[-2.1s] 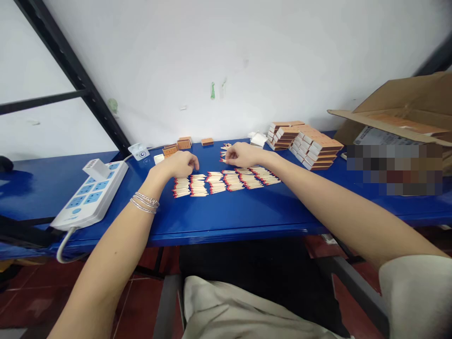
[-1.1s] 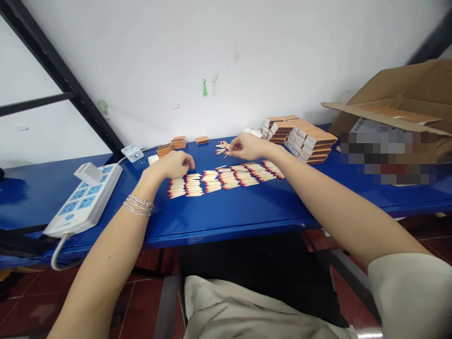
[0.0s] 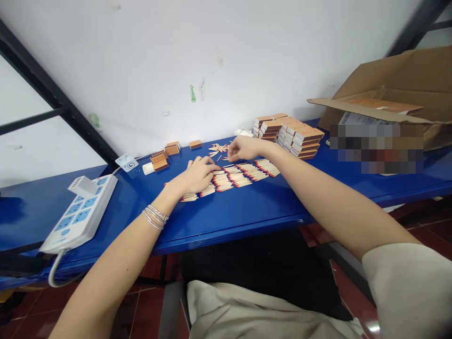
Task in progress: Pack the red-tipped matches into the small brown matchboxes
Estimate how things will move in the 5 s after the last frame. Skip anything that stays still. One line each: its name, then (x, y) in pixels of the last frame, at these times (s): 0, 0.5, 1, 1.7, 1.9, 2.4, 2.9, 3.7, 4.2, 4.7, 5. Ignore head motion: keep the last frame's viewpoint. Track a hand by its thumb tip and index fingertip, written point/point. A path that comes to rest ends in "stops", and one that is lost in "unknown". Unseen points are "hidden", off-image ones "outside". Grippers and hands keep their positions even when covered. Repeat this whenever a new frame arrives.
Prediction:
red-tipped match: (226, 159) (238, 161) (241, 163) hidden hidden hidden hidden hidden hidden hidden hidden
red-tipped match: hidden hidden hidden hidden hidden (212, 157) (202, 165) (203, 166) (175, 177) (179, 177) (190, 178)
left hand: (212, 172)/(221, 171) (226, 170)/(228, 167) (218, 164)/(222, 163) (186, 151)/(192, 154) (182, 151)/(188, 155) (183, 151)/(189, 156) (190, 164)/(193, 163) (198, 166)/(199, 167) (171, 181)/(171, 181) (176, 180)/(175, 181) (187, 180)/(186, 181)
right hand: (231, 163)/(230, 161) (244, 161)/(241, 161) (256, 158)/(253, 154) (223, 160)/(218, 158) (223, 159)/(221, 160) (215, 157)/(213, 155) (206, 165)/(206, 165) (208, 162)/(208, 162) unknown

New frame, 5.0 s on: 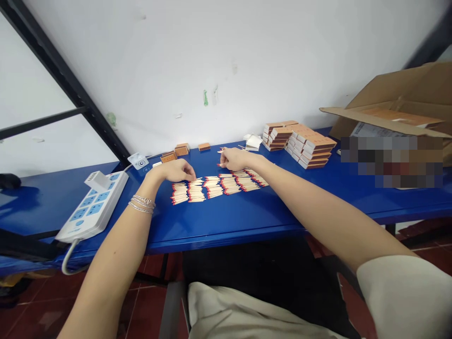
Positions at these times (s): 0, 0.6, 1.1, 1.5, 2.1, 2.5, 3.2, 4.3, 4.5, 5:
red-tipped match: (220, 165) (207, 169) (209, 169) (220, 170) (225, 161) (233, 170) (236, 170) hidden hidden hidden
red-tipped match: hidden hidden hidden hidden hidden hidden (239, 154) (264, 143) (264, 144) (266, 164)
left hand: (196, 180)/(194, 181) (200, 175)/(199, 176) (199, 180)/(199, 181) (207, 174)/(211, 175) stops
right hand: (223, 168)/(222, 168) (209, 172)/(209, 172) (212, 172)/(211, 172) (224, 172)/(222, 171) (227, 165)/(226, 164) (234, 172)/(232, 167) (239, 158)/(239, 156) (271, 157)/(269, 157) (273, 161)/(272, 160) (269, 164)/(268, 163)

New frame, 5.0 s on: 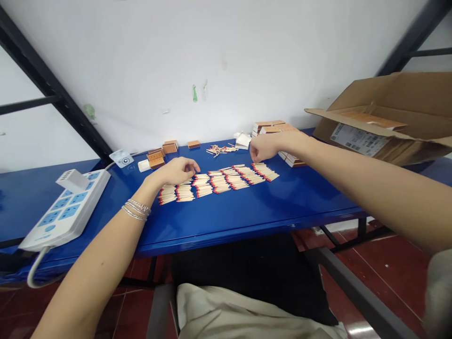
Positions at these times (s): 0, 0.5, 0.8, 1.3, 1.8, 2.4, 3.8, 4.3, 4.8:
red-tipped match: hidden hidden hidden hidden hidden hidden (175, 172) (166, 182) (166, 182)
red-tipped match: hidden hidden hidden hidden hidden hidden (193, 163) (182, 171) (181, 168)
left hand: (193, 174)/(198, 174) (192, 174)/(197, 173) (189, 172)/(195, 171) (188, 173)/(195, 171) (188, 173)/(195, 172) (188, 171)/(194, 170) (171, 172)/(175, 172) (162, 181)/(167, 182) (184, 173)/(183, 170)
right hand: (257, 163)/(256, 162) (245, 158)/(240, 158) (219, 158)/(214, 157) (220, 144)/(218, 142) (209, 155)/(217, 149) (217, 148)/(216, 146) (198, 161)/(194, 162) (189, 171)/(185, 171) (186, 169)/(182, 168)

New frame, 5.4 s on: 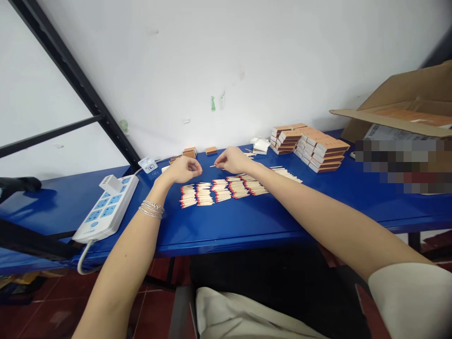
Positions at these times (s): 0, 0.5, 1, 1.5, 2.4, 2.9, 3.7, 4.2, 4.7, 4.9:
red-tipped match: (197, 170) (205, 181) hidden hidden hidden hidden hidden hidden hidden hidden
red-tipped match: (213, 167) (215, 168) (213, 172) (213, 164) (226, 169) (225, 170) (224, 172) (236, 161) (237, 168) (235, 170)
left hand: (201, 174)/(202, 173) (205, 180)/(208, 180) (204, 179)/(206, 181) (213, 164)/(210, 166) (217, 178)/(222, 179) (218, 171)/(220, 170) (217, 173)/(219, 172) (236, 174)/(235, 176) (235, 172)/(233, 174) (232, 171)/(230, 174)
right hand: (218, 166)/(214, 165) (220, 167)/(216, 167) (218, 172)/(215, 171) (214, 167)/(213, 166) (230, 170)/(226, 168) (228, 172)/(225, 170) (227, 175)/(225, 174) (241, 165)/(239, 163) (241, 169)/(238, 167) (241, 171)/(237, 169)

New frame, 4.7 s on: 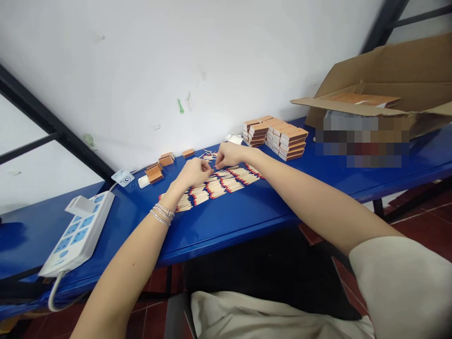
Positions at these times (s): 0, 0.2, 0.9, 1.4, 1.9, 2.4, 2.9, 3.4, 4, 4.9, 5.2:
red-tipped match: hidden hidden hidden hidden hidden (217, 158) (225, 154) (249, 161) (250, 160) (250, 160) hidden
left hand: (212, 173)/(211, 175) (209, 173)/(208, 175) (207, 176)/(211, 177) (209, 176)/(211, 177) (208, 176)/(211, 177) (200, 171)/(202, 169) (205, 164)/(206, 161) (225, 173)/(230, 171) (224, 174)/(227, 174) (191, 167)/(198, 165) (177, 167)/(183, 166)
right hand: (218, 169)/(216, 167) (218, 171)/(216, 169) (225, 168)/(222, 164) (228, 167)/(225, 165) (219, 175)/(218, 170) (219, 165)/(216, 163) (226, 160)/(225, 158) (246, 161)/(244, 157) (235, 168)/(233, 161) (231, 168)/(229, 165) (231, 170)/(229, 169)

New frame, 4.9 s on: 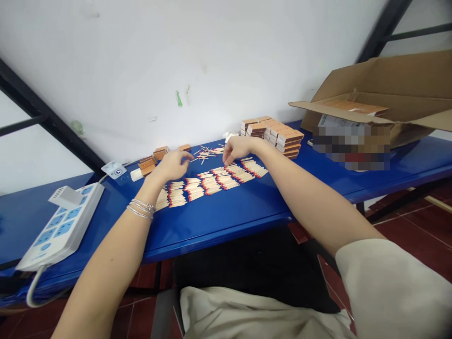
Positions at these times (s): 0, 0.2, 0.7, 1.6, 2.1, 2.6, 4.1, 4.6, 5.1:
red-tipped match: hidden hidden (202, 160) (167, 179) (157, 180) (157, 183) hidden hidden hidden
red-tipped match: hidden hidden (207, 157) (181, 175) (176, 181) (176, 185) hidden hidden hidden
left hand: (187, 162)/(194, 161) (172, 162)/(178, 161) (200, 166)/(205, 164) (163, 180)/(169, 178) (153, 181)/(160, 180) (155, 185)/(157, 182) (173, 175)/(173, 177) stops
right hand: (227, 166)/(225, 163) (227, 168)/(224, 167) (208, 160)/(208, 159) (192, 174)/(189, 175) (186, 179)/(181, 182) (184, 181)/(179, 183) (199, 173)/(190, 175) (199, 164)/(193, 165) (205, 161)/(202, 161)

